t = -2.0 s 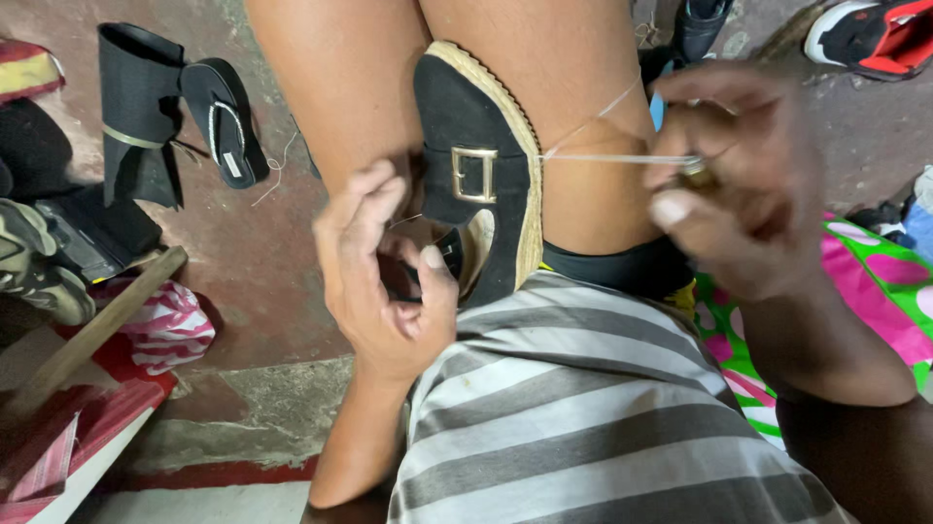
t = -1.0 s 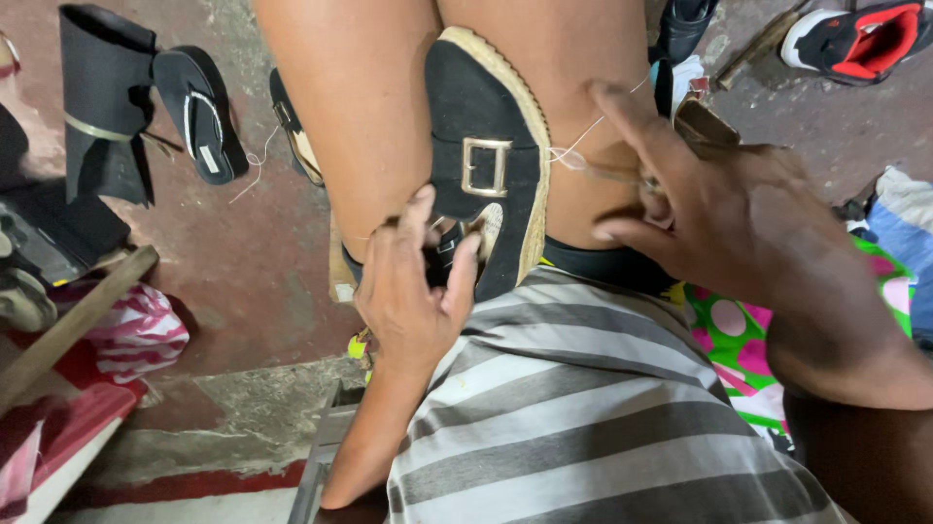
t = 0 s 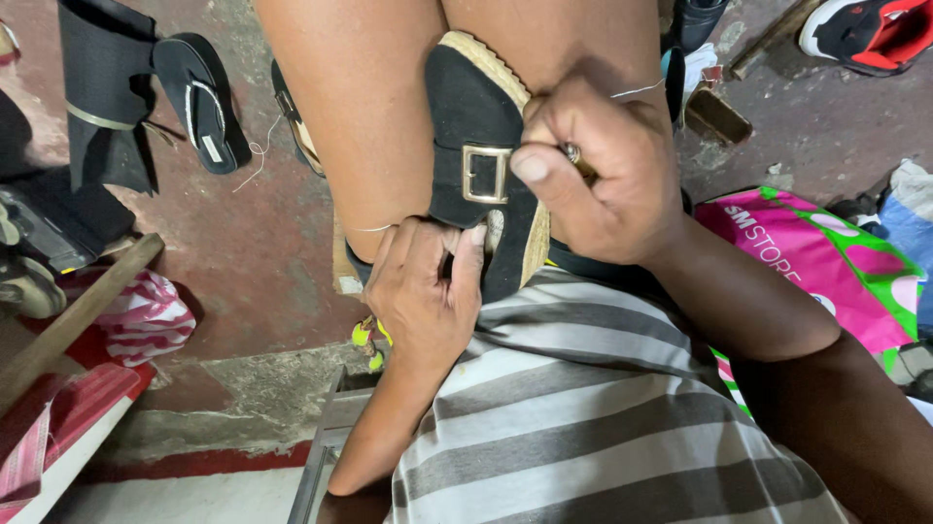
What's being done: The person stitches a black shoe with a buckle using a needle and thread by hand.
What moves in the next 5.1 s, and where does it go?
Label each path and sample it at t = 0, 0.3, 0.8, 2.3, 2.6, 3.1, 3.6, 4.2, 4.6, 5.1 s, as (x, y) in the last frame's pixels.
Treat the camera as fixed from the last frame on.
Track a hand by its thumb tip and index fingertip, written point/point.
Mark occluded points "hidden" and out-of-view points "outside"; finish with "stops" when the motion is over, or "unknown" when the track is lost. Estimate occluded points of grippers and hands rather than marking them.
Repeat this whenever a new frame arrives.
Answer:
black shoe with buckle: (485, 166) (484, 170) (490, 164) (491, 182) (494, 179) (484, 160) (505, 161) (529, 139) (490, 173) (484, 171)
wooden-handled stitching awl: (576, 159) (552, 161) (736, 99) (597, 163) (586, 162) (561, 142) (656, 143) (684, 133) (651, 180) (583, 186)
white thread: (630, 93) (633, 91) (635, 133) (395, 225) (395, 225) (395, 225) (331, 250) (297, 326) (351, 265) (355, 241)
left hand: (474, 226)/(458, 244) (470, 246)/(449, 281) (542, 258)/(503, 216) (527, 249)/(506, 249) (530, 248)/(515, 247) (518, 245)/(489, 259) (268, 278)/(235, 271) (372, 270)/(399, 281) (479, 192)/(485, 214) (483, 190)/(475, 200)
right hand: (530, 153)/(554, 170) (498, 141)/(529, 157) (788, 35)/(705, 50) (636, 139)/(580, 135) (604, 139)/(583, 135) (558, 151)/(576, 130) (600, 155)/(601, 145) (626, 127)/(640, 130) (596, 182)/(582, 162) (581, 186)/(565, 168)

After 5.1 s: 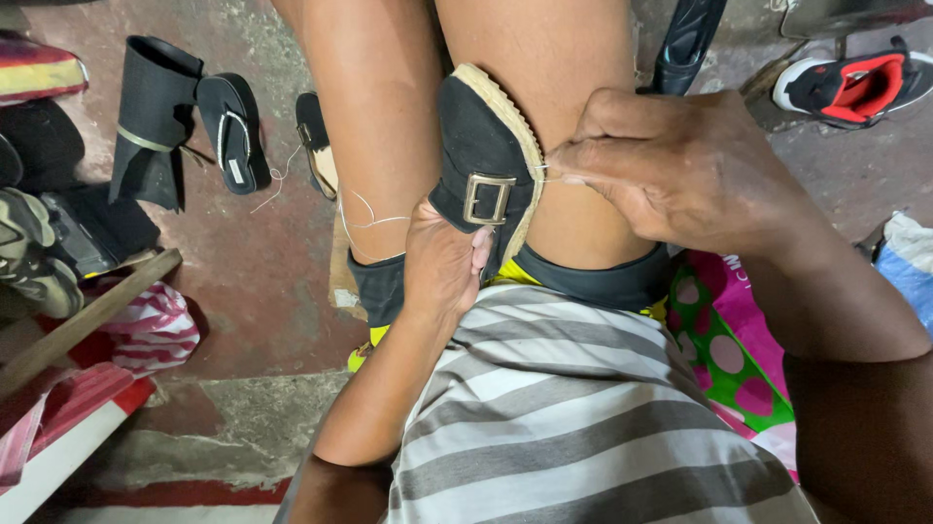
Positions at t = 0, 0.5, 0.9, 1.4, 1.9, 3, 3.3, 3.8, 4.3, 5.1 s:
black shoe with buckle: (488, 170) (478, 161) (480, 161) (459, 160) (461, 127) (442, 129) (444, 128) (464, 147) (470, 164) (477, 161)
wooden-handled stitching awl: (571, 176) (564, 158) (560, 144) (615, 140) (585, 188) hidden hidden (615, 168) (590, 152) (569, 147)
white thread: (372, 221) (374, 212) (373, 214) (547, 136) (548, 159) (534, 169) (525, 155) (548, 136) (389, 230) (542, 143)
left hand: (487, 195)/(480, 204) (485, 197)/(477, 194) (485, 203)/(476, 197) (420, 232)/(408, 205) (516, 161)/(510, 152) (577, 245)/(510, 111) (588, 246)/(491, 98) (500, 225)/(450, 149) (351, 256)/(344, 300) (424, 211)/(421, 231)
right hand: (570, 178)/(556, 159) (549, 175)/(564, 151) (541, 171)/(609, 137) (603, 147)/(654, 135) (551, 208)/(588, 164) (568, 189)/(559, 171) (617, 156)/(604, 127) (620, 157)/(615, 114) (504, 181)/(541, 97) (540, 191)/(554, 117)

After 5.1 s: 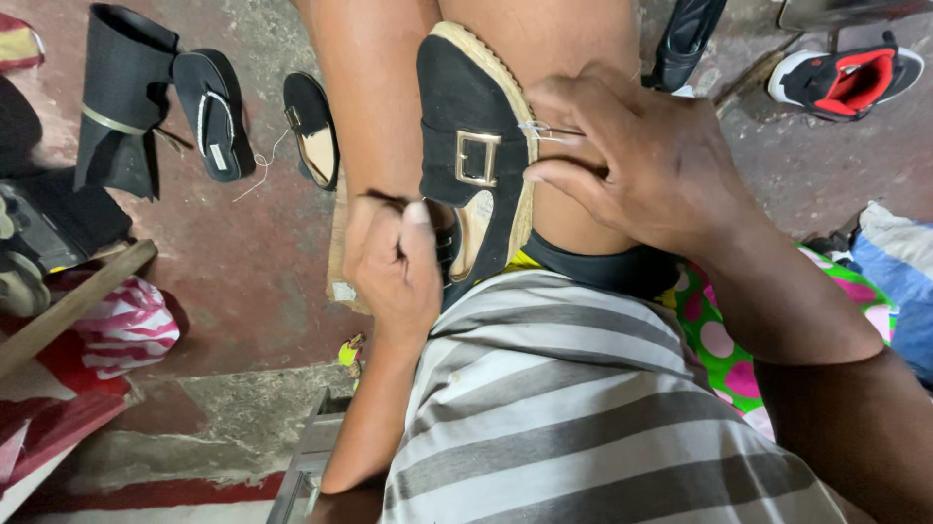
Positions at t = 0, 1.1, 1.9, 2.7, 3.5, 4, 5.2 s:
black shoe with buckle: (475, 151) (473, 159) (444, 228) (457, 254) (520, 190) (538, 162) (549, 176)
wooden-handled stitching awl: (569, 137) (551, 121) (747, 185) (617, 234) (678, 236) (649, 184) (636, 186)
white thread: (542, 132) (604, 55) (607, 131) (639, 157) (646, 87) stops
left hand: (420, 204)/(416, 224) (459, 223)/(451, 228) (442, 282)/(457, 228) (459, 316)/(471, 242) (513, 264)/(511, 244) (522, 239)/(492, 239) (552, 251)/(554, 224)
right hand: (539, 182)/(554, 106) (491, 110)/(519, 118) (825, 150)/(775, 133) (612, 228)/(592, 196) (637, 221)/(605, 193) (659, 194)/(619, 156) (652, 183)/(645, 173)

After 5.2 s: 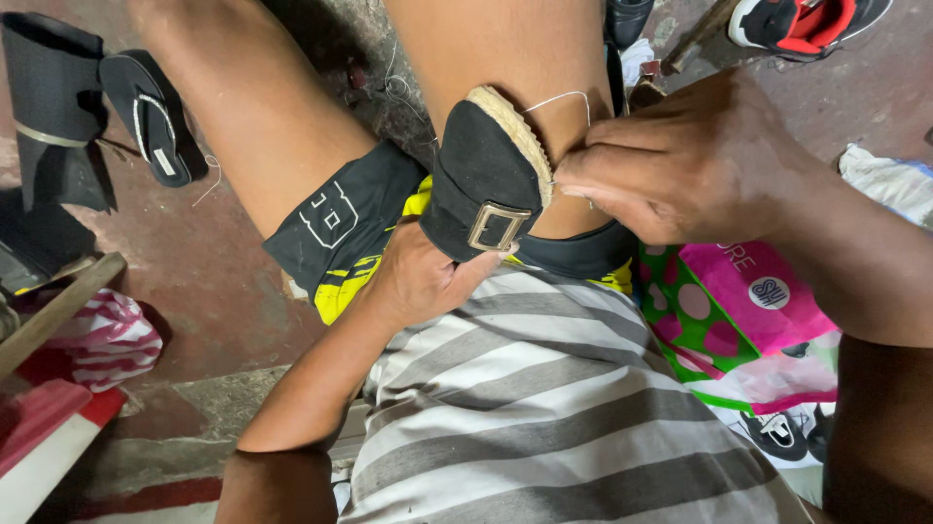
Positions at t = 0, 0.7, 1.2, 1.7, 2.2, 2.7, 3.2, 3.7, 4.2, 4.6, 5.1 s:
black shoe with buckle: (487, 182) (520, 189) (543, 183) (535, 184) (507, 190) (489, 188) (484, 182) (493, 187) (466, 175) (441, 180) (413, 124)
wooden-handled stitching awl: (571, 189) (644, 183) (662, 166) (666, 179) (645, 205) (566, 193) (552, 188) (593, 177) (629, 168) (611, 178) (559, 196)
white thread: (566, 96) (566, 96) (348, 151) (357, 305) (587, 93) (572, 93) (566, 87) (570, 91) (565, 166) (527, 166) (506, 189)
left hand: (503, 255)/(501, 229) (445, 275)/(444, 259) (435, 255)/(420, 180) (382, 288)/(390, 299) (486, 218)/(489, 234) (483, 215)/(482, 236) (486, 215)/(483, 236) (485, 220)/(483, 228) (457, 233)/(463, 229) (398, 259)/(389, 232) (484, 186)/(478, 168)
right hand: (587, 185)/(579, 175) (595, 187)/(593, 176) (619, 178)/(621, 166) (633, 185)/(617, 173) (607, 204)/(584, 189) (591, 206)/(578, 190) (587, 199)/(562, 187) (536, 221)/(575, 187) (585, 179)/(636, 166) (558, 174)/(601, 172) (529, 225)/(564, 188)

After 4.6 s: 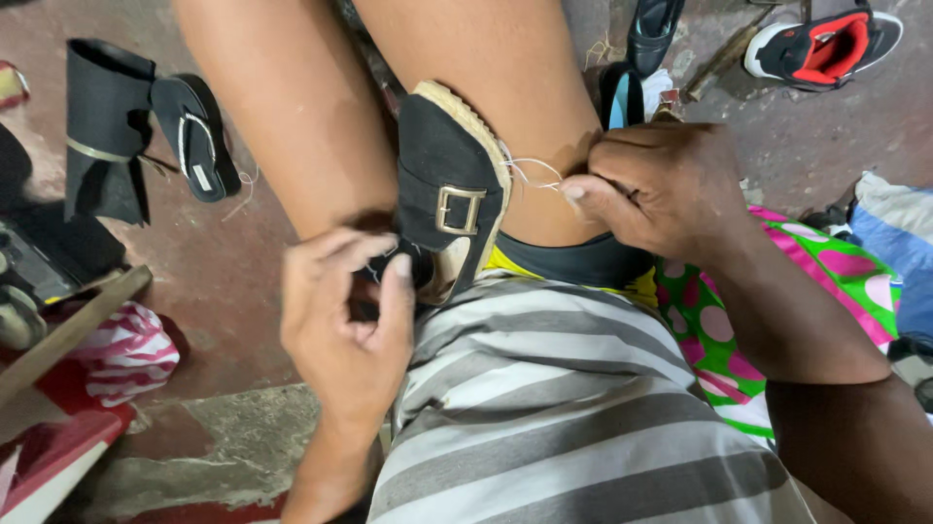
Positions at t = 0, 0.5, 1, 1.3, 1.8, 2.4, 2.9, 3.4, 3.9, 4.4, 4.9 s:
black shoe with buckle: (452, 186) (427, 133) (452, 178) (435, 151) (435, 168) (437, 150) (458, 184) (471, 175) (458, 181) (444, 183) (455, 183)
wooden-handled stitching awl: (615, 186) (565, 202) (599, 184) (604, 186) (615, 190) (558, 230) (580, 159) (573, 128) (559, 142) (539, 159) (598, 181)
white thread: (534, 172) (520, 191) (479, 174) (515, 183) (549, 196) (547, 204) (536, 169) (366, 269) (406, 246) (368, 289) (516, 176)
left hand: (410, 261)/(403, 235) (493, 191)/(487, 173) (420, 194)/(431, 133) (507, 210)/(502, 124) (574, 277)/(503, 136) (567, 279)/(512, 140) (432, 240)/(398, 195) (307, 296)/(309, 293) (429, 254)/(395, 239) (309, 289)/(308, 319) (414, 240)/(398, 241)
right hand: (564, 182)/(605, 180) (535, 230)/(570, 195) (548, 200)/(551, 192) (596, 219)/(586, 237) (570, 167)/(576, 147) (600, 196)/(594, 179) (526, 191)/(552, 81) (493, 175)/(512, 97) (488, 187)/(506, 100) (472, 188)/(488, 113) (560, 233)/(541, 113)

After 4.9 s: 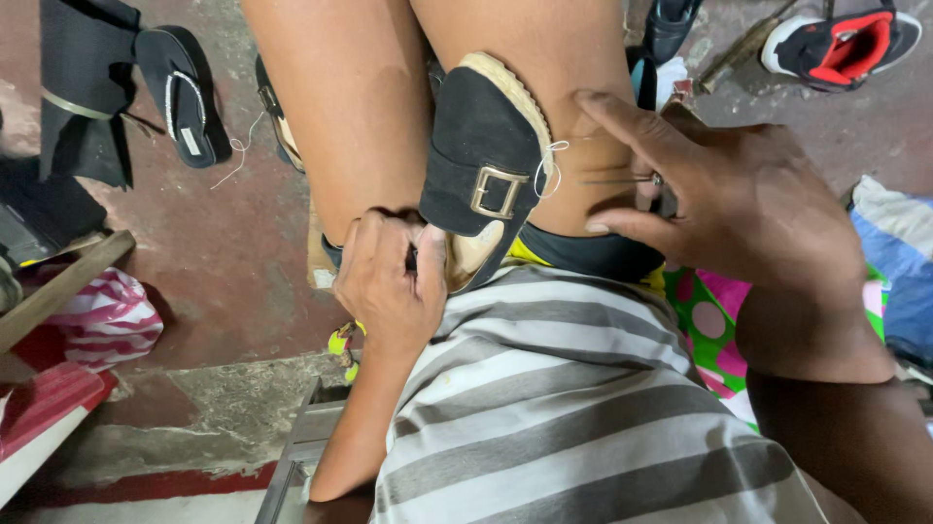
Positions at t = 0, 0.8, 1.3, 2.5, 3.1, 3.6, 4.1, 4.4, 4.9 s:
black shoe with buckle: (485, 167) (490, 172) (477, 180) (483, 170) (483, 178) (486, 167) (491, 164) (500, 175) (574, 152)
wooden-handled stitching awl: (639, 179) (674, 110) (593, 112) (646, 162) (606, 157) (559, 145) (604, 142) (629, 140) (719, 132)
white thread: (550, 166) (590, 132) (366, 234) (597, 199) (597, 199) (597, 199) (597, 199) (591, 190) (620, 202)
left hand: (436, 223)/(420, 222) (403, 248)/(396, 251) (449, 243)/(431, 269) (520, 243)/(506, 204) (532, 240)/(523, 205) (534, 239)/(526, 206) (536, 239)/(524, 202) (438, 266)/(434, 252) (471, 243)/(434, 154)
right hand: (591, 229)/(589, 102) (632, 112)/(629, 125) (550, 113)/(568, 139) (597, 154)/(568, 125) (612, 160)/(575, 129) (601, 123)/(570, 125) (572, 140)/(594, 128) (597, 152)/(594, 142) (667, 142)/(677, 137)

